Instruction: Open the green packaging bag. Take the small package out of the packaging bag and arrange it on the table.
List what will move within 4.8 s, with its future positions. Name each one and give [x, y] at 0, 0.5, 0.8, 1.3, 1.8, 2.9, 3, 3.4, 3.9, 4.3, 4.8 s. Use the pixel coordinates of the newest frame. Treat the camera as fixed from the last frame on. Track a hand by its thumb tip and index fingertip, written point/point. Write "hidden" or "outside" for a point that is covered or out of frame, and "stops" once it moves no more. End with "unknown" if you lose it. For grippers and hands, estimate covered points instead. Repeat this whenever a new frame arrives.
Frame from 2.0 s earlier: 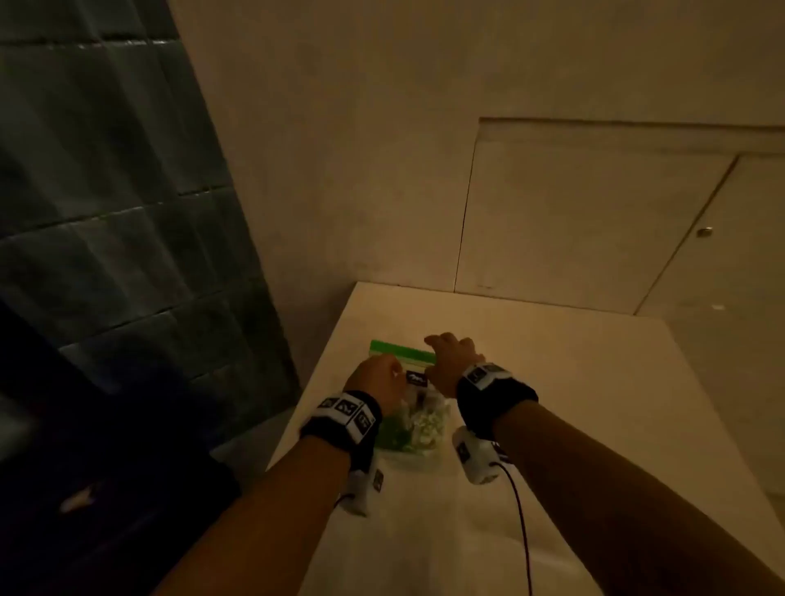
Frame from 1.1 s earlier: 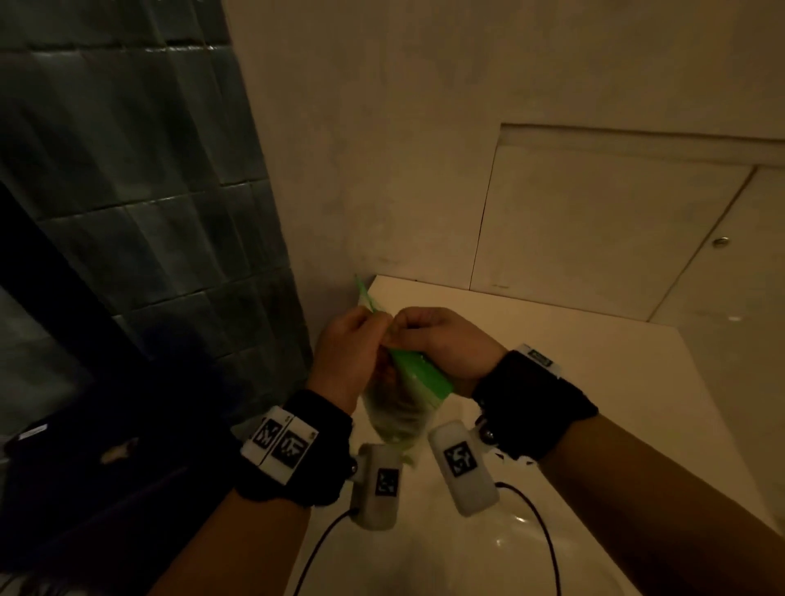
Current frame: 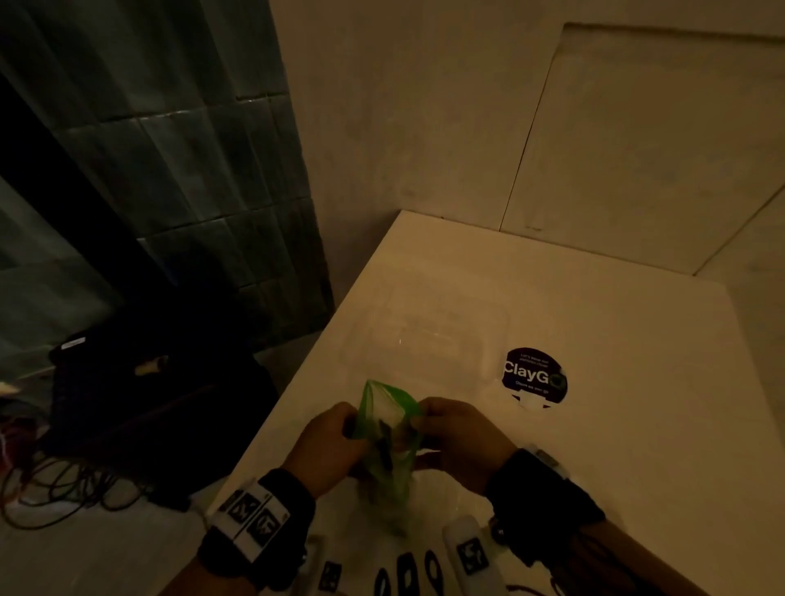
clear zip bag with green rim: [389, 452] [377, 438] [385, 433] [378, 433] [386, 450] [398, 461] [398, 465] [399, 448] [417, 449] [438, 466] [448, 469]
small white packet with green tag: hidden hidden hidden hidden hidden hidden hidden hidden [495, 416] [622, 520] [630, 499]
left hand: [374, 442]/[368, 430] [339, 407]/[345, 407] [361, 428]/[364, 417] [339, 395]/[359, 401] [369, 402]/[387, 412] [360, 438]/[380, 444] [362, 438]/[392, 437] [396, 436]/[405, 400] [392, 446]/[398, 408] [417, 470]/[421, 426] [422, 473]/[431, 428]
right hand: [413, 424]/[406, 427] [413, 424]/[425, 432] [413, 398]/[413, 401] [405, 423]/[389, 418] [403, 407]/[400, 425] [427, 425]/[419, 408] [422, 426]/[416, 426] [402, 435]/[425, 439] [518, 408]/[506, 407] [625, 503]/[619, 502] [635, 485]/[633, 484]

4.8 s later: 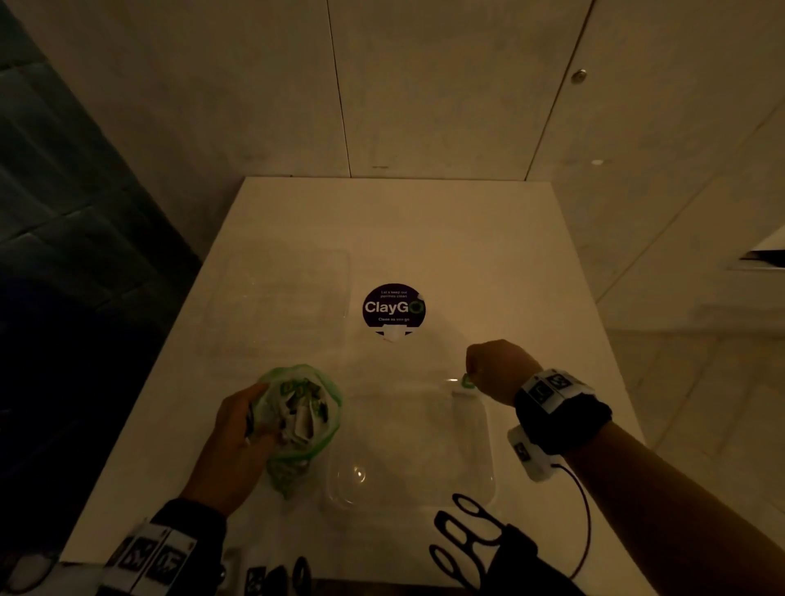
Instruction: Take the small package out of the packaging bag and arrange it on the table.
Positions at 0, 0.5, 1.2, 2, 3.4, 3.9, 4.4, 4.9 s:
small white packet with green tag: hidden hidden hidden [338, 364] [469, 401] stops
left hand: [275, 433]/[271, 388] [271, 430]/[269, 383] [288, 422]/[273, 375] [278, 425]/[266, 376] [279, 425]/[266, 375] [278, 423]/[269, 373] [287, 420]/[270, 370] [283, 423]/[265, 375]
right hand: [473, 375]/[475, 375] [474, 374]/[473, 376] [323, 384]/[316, 379] [337, 350]/[333, 348] [472, 368]/[457, 359] [459, 411]/[435, 383] [295, 417]/[322, 400] [467, 391]/[458, 386]

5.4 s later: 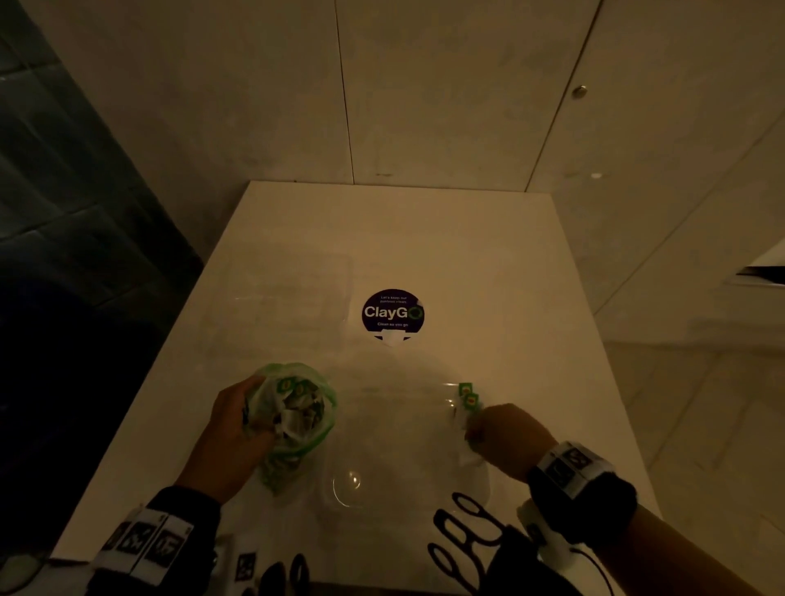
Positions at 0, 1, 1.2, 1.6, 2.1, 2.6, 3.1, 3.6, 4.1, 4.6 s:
clear zip bag with green rim: [294, 415] [293, 417] [290, 417] [290, 417] [293, 413] [273, 406] [268, 408] [273, 417] [288, 413] [292, 413]
small white packet with green tag: [470, 435] [465, 421] [465, 419] [467, 417] [470, 415] stops
small white packet with green tag: hidden hidden hidden hidden hidden hidden hidden hidden [335, 377] [475, 459]
left hand: [272, 431]/[264, 377] [270, 433]/[263, 380] [267, 432]/[259, 381] [269, 429]/[261, 378] [271, 425]/[264, 374] [285, 414]/[268, 364] [284, 422]/[263, 372] [286, 425]/[259, 375] [281, 431]/[258, 378] [285, 436]/[258, 381]
right hand: [472, 433]/[467, 435] [451, 423]/[474, 387] [460, 420]/[470, 384] [476, 455]/[461, 428] [444, 412]/[436, 384] [279, 401]/[298, 399] [268, 392]/[295, 393] [275, 389]/[281, 385] [357, 365]/[357, 364] [479, 443]/[476, 444]

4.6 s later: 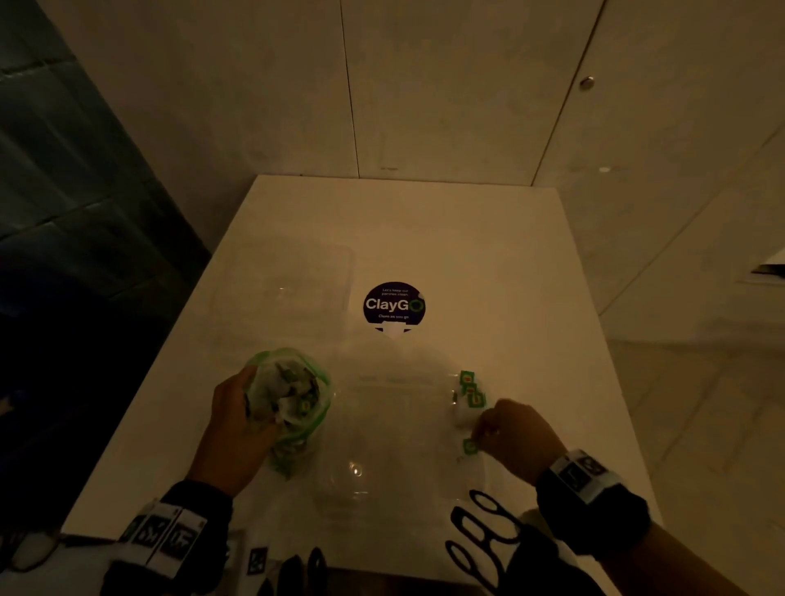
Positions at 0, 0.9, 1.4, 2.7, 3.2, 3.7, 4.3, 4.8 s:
clear zip bag with green rim: [290, 399] [285, 397] [270, 397] [289, 401] [276, 402] [281, 409] [292, 407] [285, 397]
small white packet with green tag: [470, 449] [460, 412] [460, 412] [460, 412] [460, 412] hidden hidden hidden
small white packet with green tag: hidden hidden hidden hidden hidden [296, 382] [409, 394] [398, 399]
left hand: [283, 421]/[258, 367] [288, 410]/[266, 363] [285, 412]/[260, 363] [278, 425]/[258, 370] [283, 416]/[261, 365] [281, 425]/[256, 368] [283, 425]/[262, 371] [404, 413]/[412, 365]
right hand: [475, 434]/[472, 435] [306, 399]/[303, 389] [286, 388]/[289, 353] [426, 386]/[432, 374] [290, 413]/[298, 388] [305, 375]/[313, 367] [401, 387]/[406, 388] [394, 395]/[379, 387]

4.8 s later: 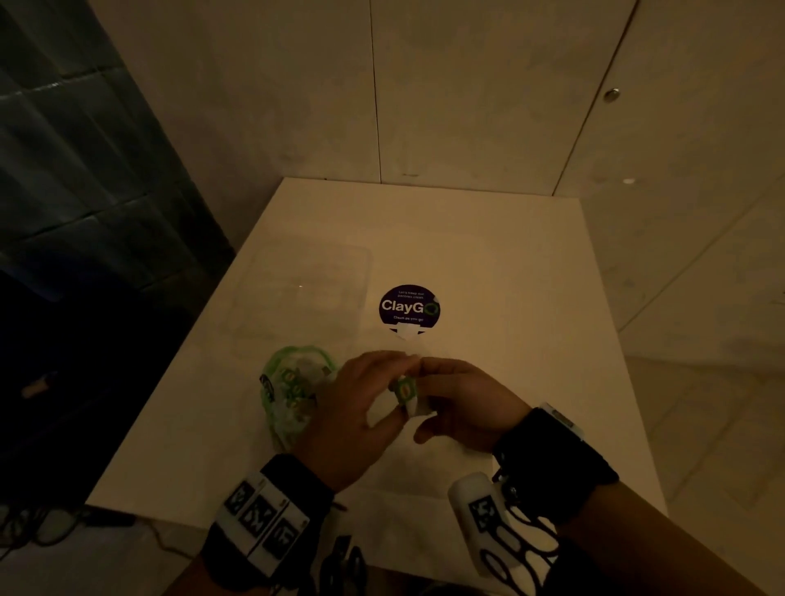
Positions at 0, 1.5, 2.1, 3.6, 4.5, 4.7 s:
small white packet with green tag: [408, 393] hidden hidden hidden hidden [478, 434]
small white packet with green tag: hidden hidden hidden [424, 376] [471, 441] [476, 457]
left hand: [413, 407]/[423, 361] [410, 446]/[406, 458] [361, 401]/[333, 394] [416, 360]/[422, 369] [474, 436]/[462, 424] [462, 459]/[462, 444]
right hand: [405, 390]/[391, 381] [399, 395]/[391, 384] [345, 369]/[345, 387] [424, 346]/[417, 345] [467, 431]/[475, 434] [478, 444]/[478, 444]

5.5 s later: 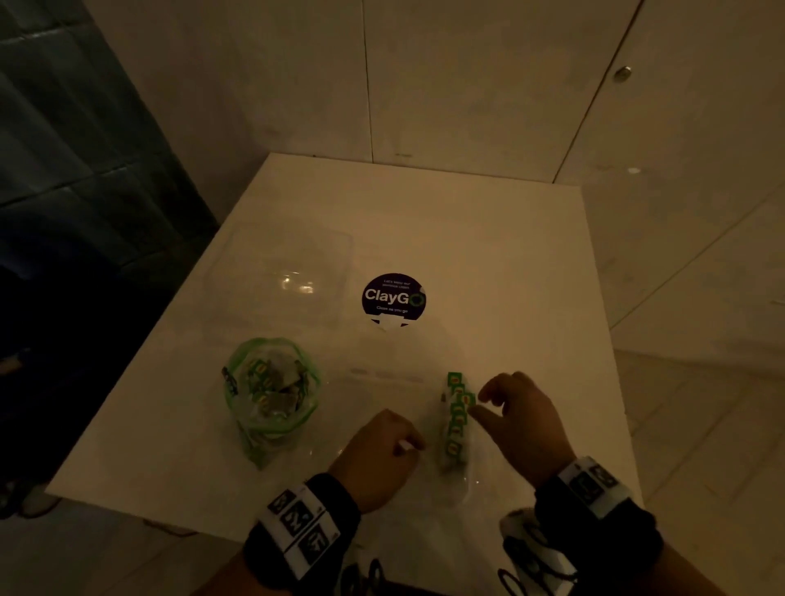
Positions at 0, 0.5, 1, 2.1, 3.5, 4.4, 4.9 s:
left hand: [415, 447]/[427, 445] [246, 388]/[258, 375] [239, 388]/[245, 365] [438, 464]/[438, 461] [240, 391]/[250, 371] [251, 392]/[257, 369] [255, 390]/[262, 365]
right hand: [468, 404]/[477, 398] [258, 402]/[270, 402] [261, 386]/[268, 379] [451, 460]/[452, 462] [256, 409]/[268, 406] [428, 370]/[425, 369] [437, 371]/[429, 362]

